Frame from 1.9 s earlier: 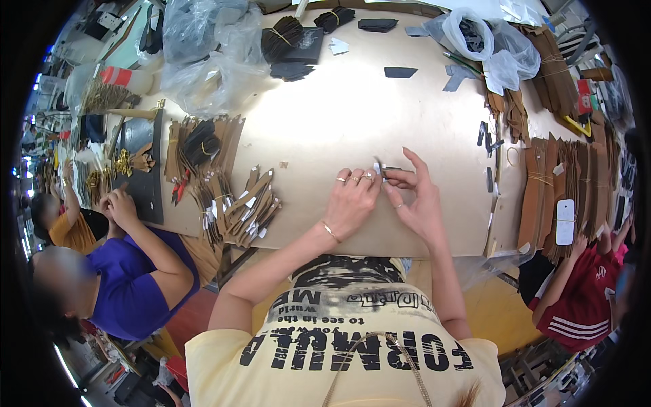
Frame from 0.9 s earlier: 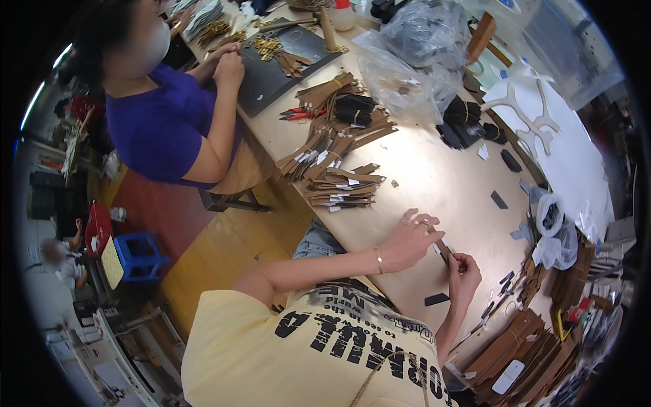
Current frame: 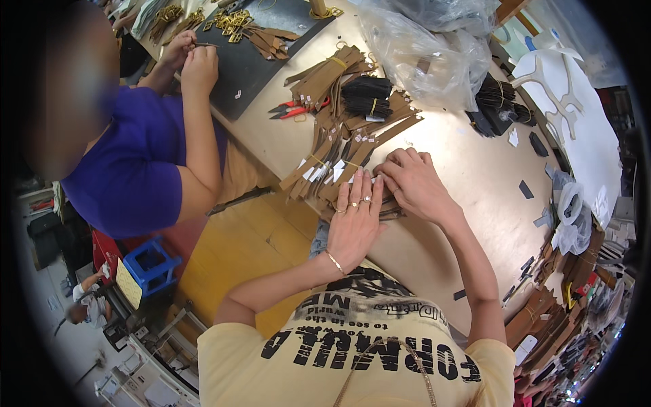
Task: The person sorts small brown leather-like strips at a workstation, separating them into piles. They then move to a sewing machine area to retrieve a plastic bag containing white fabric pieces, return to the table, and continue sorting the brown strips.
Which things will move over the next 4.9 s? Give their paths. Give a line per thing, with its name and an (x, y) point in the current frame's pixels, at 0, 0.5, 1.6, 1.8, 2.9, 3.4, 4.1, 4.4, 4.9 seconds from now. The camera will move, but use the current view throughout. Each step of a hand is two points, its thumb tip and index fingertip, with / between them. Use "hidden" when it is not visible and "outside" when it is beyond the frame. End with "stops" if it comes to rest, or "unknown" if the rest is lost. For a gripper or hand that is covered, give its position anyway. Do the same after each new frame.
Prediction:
bundle of brown strips with white labels: (384, 199) (382, 205) (383, 207) (390, 203) (429, 214) (440, 214) (370, 172) (352, 163) (353, 158)
left hand: (381, 224)/(375, 181) (371, 223)/(372, 192) (374, 221)/(380, 194) (373, 217)/(379, 192) (429, 213)/(443, 216) (417, 196)/(438, 206) (369, 174)/(389, 176) (348, 165)/(372, 168) (350, 164)/(373, 165)
right hand: (386, 180)/(383, 173) (388, 190)/(388, 183) (391, 190)/(393, 182) (405, 174)/(397, 178) (477, 223)/(479, 211) (452, 227)/(458, 204) (421, 93)/(421, 88) (407, 58)/(413, 51) (413, 69)/(419, 69)

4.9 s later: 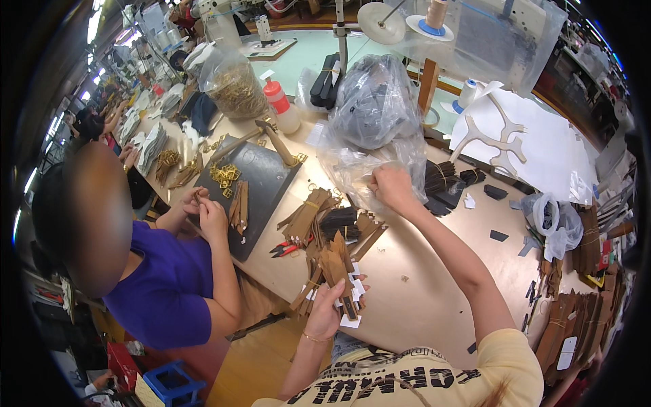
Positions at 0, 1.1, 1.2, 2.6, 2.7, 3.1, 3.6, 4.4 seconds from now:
bundle of brown strips with white labels: (340, 275) (322, 282) (320, 282) (349, 283) (353, 283) (348, 287) (353, 302) (386, 303)
left hand: (338, 279)/(357, 275) (318, 286)/(335, 273) (315, 286)/(332, 273) (350, 289)/(362, 277) (360, 290)/(369, 281) (361, 293)/(368, 285) (354, 315)/(370, 302) (381, 318)/(398, 305)
right hand: (371, 186)/(376, 183) (340, 187)/(337, 182) (339, 186)/(336, 181) (372, 260)/(371, 252) (372, 263)/(371, 254) (382, 266)/(381, 258) (392, 270)/(389, 266) (433, 292)/(413, 276)

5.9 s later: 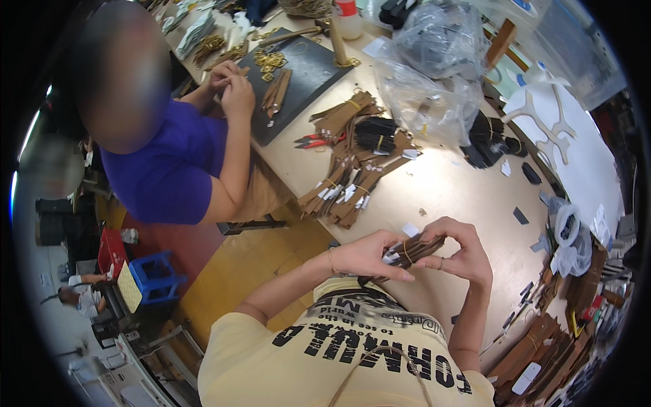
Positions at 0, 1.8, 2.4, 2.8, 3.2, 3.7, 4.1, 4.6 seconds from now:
bundle of brown strips with white labels: (412, 250) (353, 200) stops
plastic bag of dark gray pieces: (439, 43) (439, 43) (439, 43) (439, 43) (441, 36) (447, 28) (441, 31) (443, 46)
left hand: (407, 275)/(414, 261) (410, 153)/(416, 127) (424, 220)/(432, 200) (423, 141)/(430, 122) (409, 103)/(414, 83) (433, 80)/(431, 70) (422, 91)/(421, 78) (422, 110)/(434, 100)

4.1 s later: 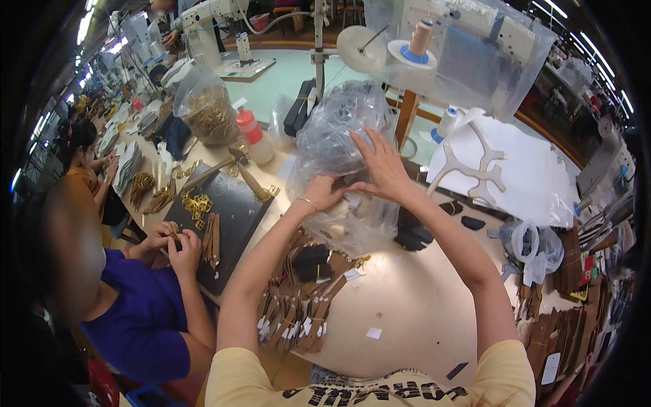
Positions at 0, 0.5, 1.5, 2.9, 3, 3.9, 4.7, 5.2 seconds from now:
plastic bag of dark gray pieces: (346, 127) (352, 141) stops
bundle of plain brown strips: hidden (533, 299) (533, 299) (533, 280) (529, 293) (484, 312) (431, 314) (424, 313)
left hand: (345, 192)/(340, 178) (349, 216)/(358, 200) (345, 263)/(346, 253) (443, 348)/(452, 338) (440, 347)/(448, 337) (483, 320)/(481, 300) (433, 322)/(431, 297) (421, 324)/(422, 298)
right hand: (356, 180)/(356, 134) (389, 213)/(391, 183) (477, 328)/(482, 319) (527, 284)/(540, 275) (523, 290)/(536, 278) (486, 320)/(487, 314) (446, 331)/(447, 321) (435, 319)/(437, 311)

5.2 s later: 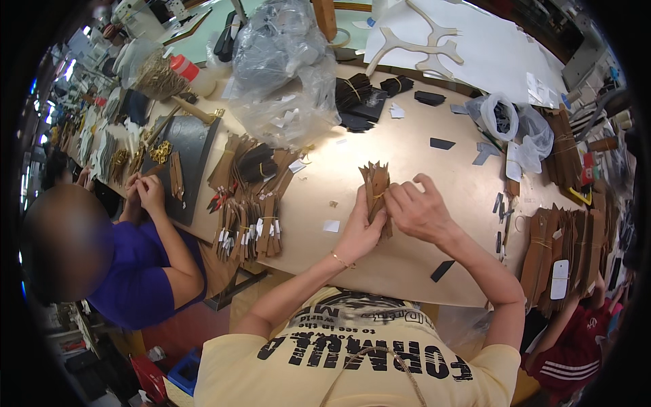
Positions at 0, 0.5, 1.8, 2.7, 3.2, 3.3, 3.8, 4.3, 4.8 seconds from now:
clear plastic bag with white scraps: (287, 112) (287, 112) (287, 112) (287, 112) (287, 112) (287, 112) (287, 112) (302, 122) (288, 94)
plastic bag of dark gray pieces: (280, 49) (280, 49) (280, 49) (280, 49) (269, 40) (277, 36) (287, 23) (281, 33) (275, 29)
bundle of plain brown strips: (377, 195) (394, 232) (395, 202) (390, 195) stops
left hand: (383, 212)/(377, 181) (396, 248)/(400, 226) (349, 245)/(309, 227) (347, 255)/(315, 228) (349, 256)/(332, 230) (322, 258)/(309, 232) (249, 134)/(238, 120) (278, 104)/(253, 100) (237, 106)/(243, 104)
right hand: (395, 203)/(396, 193) (529, 182)/(535, 180) (376, 190)/(355, 172) (371, 146)/(366, 148) (292, 53)/(288, 26) (297, 27)/(299, 12) outside (288, 77)/(269, 46) (298, 18)/(289, 7)

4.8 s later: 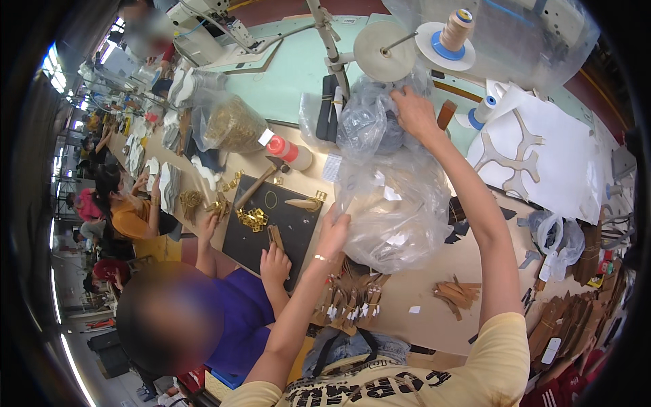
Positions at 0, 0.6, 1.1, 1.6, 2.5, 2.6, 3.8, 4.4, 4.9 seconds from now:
clear plastic bag with white scraps: (395, 212) (404, 237) (389, 292) (248, 381) (207, 400) (205, 397) (199, 387) (219, 388) (219, 388)
left hand: (349, 218)/(348, 206) (370, 229)/(375, 225) (334, 324)/(334, 302) (279, 400)/(264, 387) outside/(229, 404) (221, 406)/(225, 400) (211, 391)/(217, 395) (230, 389)/(237, 397) (238, 382)/(244, 385)
right hand: (403, 112)/(393, 94) (440, 209)/(446, 195) (473, 293)/(471, 277) (272, 377)/(253, 371) (192, 387)/(189, 383) (188, 383)/(185, 379) (187, 382)/(188, 381) (209, 379)/(208, 380) (209, 374)/(206, 376)

